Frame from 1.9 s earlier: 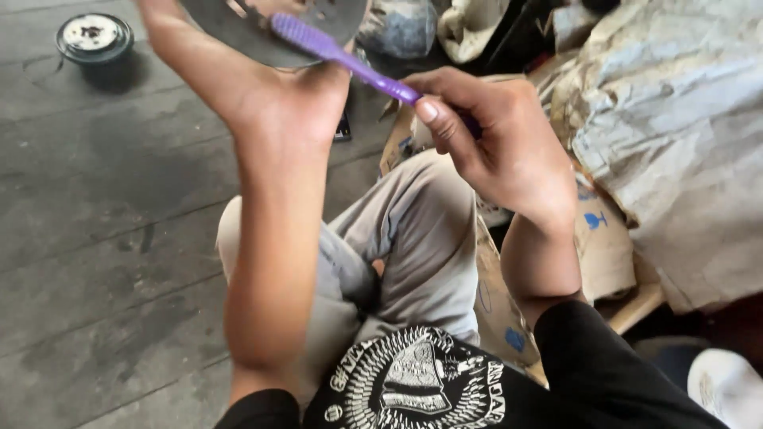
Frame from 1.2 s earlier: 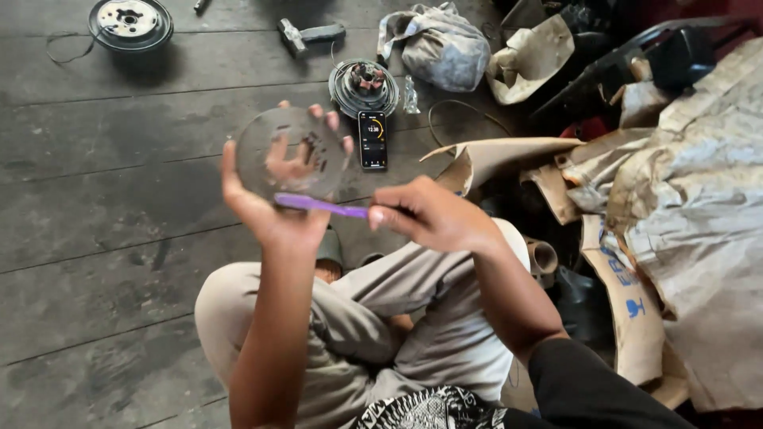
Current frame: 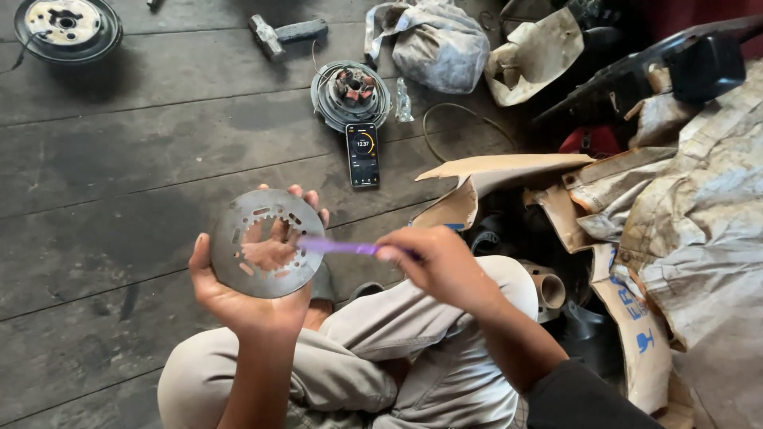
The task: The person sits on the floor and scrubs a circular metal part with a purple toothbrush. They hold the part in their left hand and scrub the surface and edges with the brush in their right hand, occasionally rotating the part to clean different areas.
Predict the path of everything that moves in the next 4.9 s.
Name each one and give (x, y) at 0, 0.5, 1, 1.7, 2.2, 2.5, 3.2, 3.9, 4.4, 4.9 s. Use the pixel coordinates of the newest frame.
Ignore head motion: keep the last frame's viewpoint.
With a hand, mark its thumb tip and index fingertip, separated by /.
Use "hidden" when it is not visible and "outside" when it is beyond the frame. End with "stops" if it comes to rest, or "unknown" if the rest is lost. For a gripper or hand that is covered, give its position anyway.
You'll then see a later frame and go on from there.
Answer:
round slotted metal plate: (268, 242) (282, 247) (300, 239) (309, 238) (302, 240) (301, 242) (299, 251) (337, 323) (326, 326) (328, 325)
purple toothbrush: (354, 248) (365, 241) (370, 244) (384, 233) (386, 237) (369, 278) (362, 288) (374, 357) (364, 362) (386, 343)
left hand: (204, 240)/(262, 189) (225, 246)/(277, 199) (242, 222)/(291, 199) (258, 233)/(313, 198) (249, 239)/(297, 201) (249, 241)/(296, 203) (250, 248)/(295, 217) (302, 313)/(338, 290) (295, 319)/(326, 294) (296, 321)/(327, 297)
right hand: (383, 258)/(379, 250) (392, 257)/(389, 250) (394, 252)/(385, 252) (404, 243)/(397, 242) (406, 249)/(399, 250) (396, 278)/(393, 277) (390, 290)/(393, 296) (398, 368)/(396, 371) (388, 380)/(384, 387) (399, 367)/(397, 382)

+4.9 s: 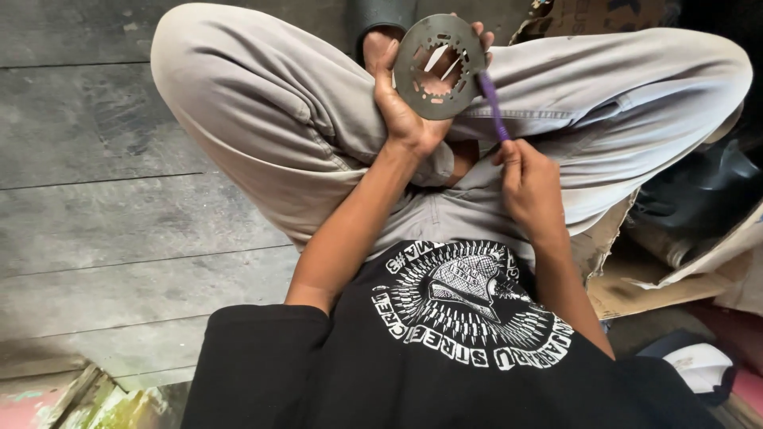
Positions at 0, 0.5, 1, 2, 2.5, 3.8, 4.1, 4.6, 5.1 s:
round slotted metal plate: (439, 67) (458, 67) (466, 67) (453, 76) (456, 76) (458, 80) (454, 84) (457, 82) (471, 91)
purple toothbrush: (497, 119) (489, 138) (483, 145) (495, 132) (495, 106) (491, 125) (469, 146) (452, 140) (494, 80)
left hand: (395, 46)/(451, 19) (411, 43)/(473, 22) (423, 43)/(478, 22) (413, 57)/(459, 36) (414, 60)/(461, 36) (424, 60)/(463, 27) (422, 63)/(460, 31) (422, 54)/(475, 26) (440, 58)/(491, 36)
right hand: (502, 153)/(491, 168) (501, 172)/(487, 174) (500, 172)/(495, 190) (505, 164)/(501, 187) (506, 143)/(501, 167) (501, 158)/(498, 182) (482, 178)/(483, 203) (468, 169)/(470, 192) (505, 111)/(497, 134)

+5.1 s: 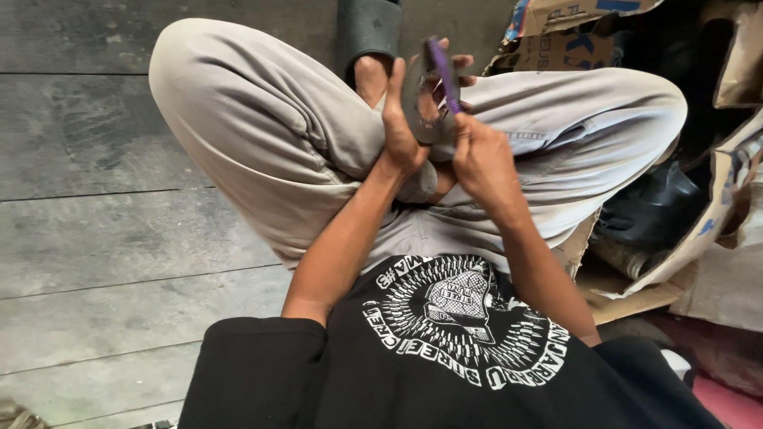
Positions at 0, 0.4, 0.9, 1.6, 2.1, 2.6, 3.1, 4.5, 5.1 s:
round slotted metal plate: (429, 98) (428, 98) (415, 91) (417, 86) (416, 84) (416, 84) (416, 84) (416, 71) (415, 72)
purple toothbrush: (449, 89) (432, 99) (427, 145) (473, 110) (454, 131) (471, 119) (459, 141) (444, 139) (467, 129)
left hand: (399, 65)/(446, 47) (401, 65)/(439, 40) (370, 65)/(419, 37) (379, 68)/(425, 29) (378, 67)/(422, 31) (379, 67)/(424, 31) (379, 66)/(424, 28) (374, 52)/(424, 9) (378, 55)/(424, 12)
right hand: (460, 118)/(453, 140) (444, 133)/(446, 158) (444, 171)/(448, 194) (486, 143)/(476, 164) (476, 169)/(463, 173) (486, 163)/(471, 170) (480, 164)/(474, 185) (460, 170)/(459, 196) (482, 157)/(489, 192)

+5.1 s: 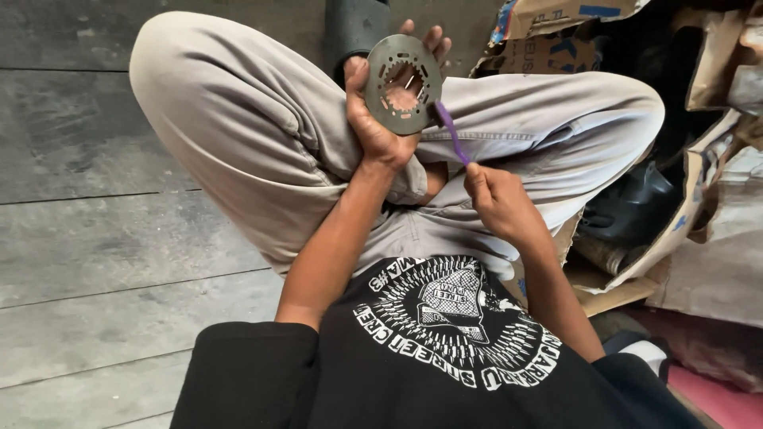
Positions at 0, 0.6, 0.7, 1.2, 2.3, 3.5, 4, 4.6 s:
round slotted metal plate: (403, 85) (407, 84) (407, 84) (413, 88) (403, 86) (435, 86) (443, 83) (415, 70)
purple toothbrush: (455, 139) (435, 152) (438, 144) (459, 96) (450, 108) (448, 84) (464, 76) (466, 97)
left hand: (367, 67)/(410, 26) (367, 66)/(418, 24) (367, 66)/(418, 25) (379, 69)/(426, 33) (373, 68)/(409, 40) (403, 61)/(459, 33) (409, 57)/(450, 42) (373, 45)/(388, 74)
right hand: (470, 168)/(477, 202) (452, 179)/(456, 204) (460, 173)/(457, 193) (470, 129)/(471, 161) (465, 141)/(466, 168) (458, 121)/(454, 140) (467, 108)/(461, 136) (476, 133)/(466, 142)

